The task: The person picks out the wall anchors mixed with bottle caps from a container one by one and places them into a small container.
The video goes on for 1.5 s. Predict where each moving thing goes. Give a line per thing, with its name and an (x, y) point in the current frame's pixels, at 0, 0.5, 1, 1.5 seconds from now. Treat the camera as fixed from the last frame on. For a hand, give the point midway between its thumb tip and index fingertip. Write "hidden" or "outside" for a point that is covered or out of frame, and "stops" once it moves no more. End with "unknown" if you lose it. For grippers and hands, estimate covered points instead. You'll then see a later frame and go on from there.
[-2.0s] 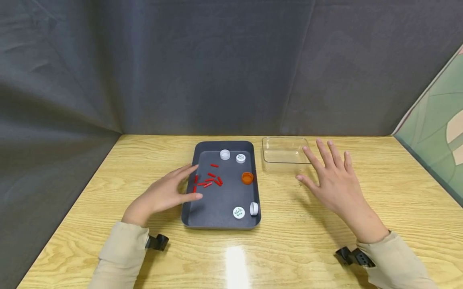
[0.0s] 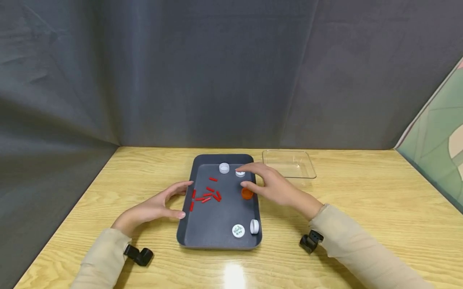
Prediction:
right hand: (244, 179) (226, 188) (222, 195) (221, 197)

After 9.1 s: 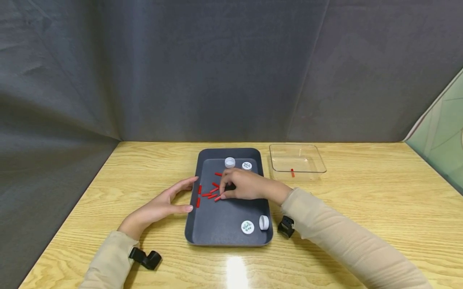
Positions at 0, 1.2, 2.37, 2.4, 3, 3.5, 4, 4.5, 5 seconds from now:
red wall anchor: (218, 198) (250, 176) (282, 166) stops
right hand: (226, 197) (260, 177) (291, 168) (292, 168) (291, 167) (288, 163) (272, 166) (251, 171) (235, 180)

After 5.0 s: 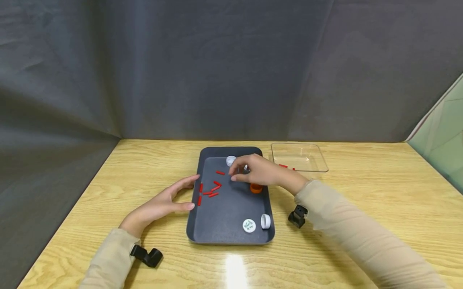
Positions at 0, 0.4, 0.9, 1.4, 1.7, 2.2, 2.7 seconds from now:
red wall anchor: (217, 183) (217, 183) (217, 183) (217, 183) (218, 184) (220, 180) (226, 176)
right hand: (236, 179) (231, 185) (225, 186) (221, 186) (222, 187) (224, 183) (230, 178)

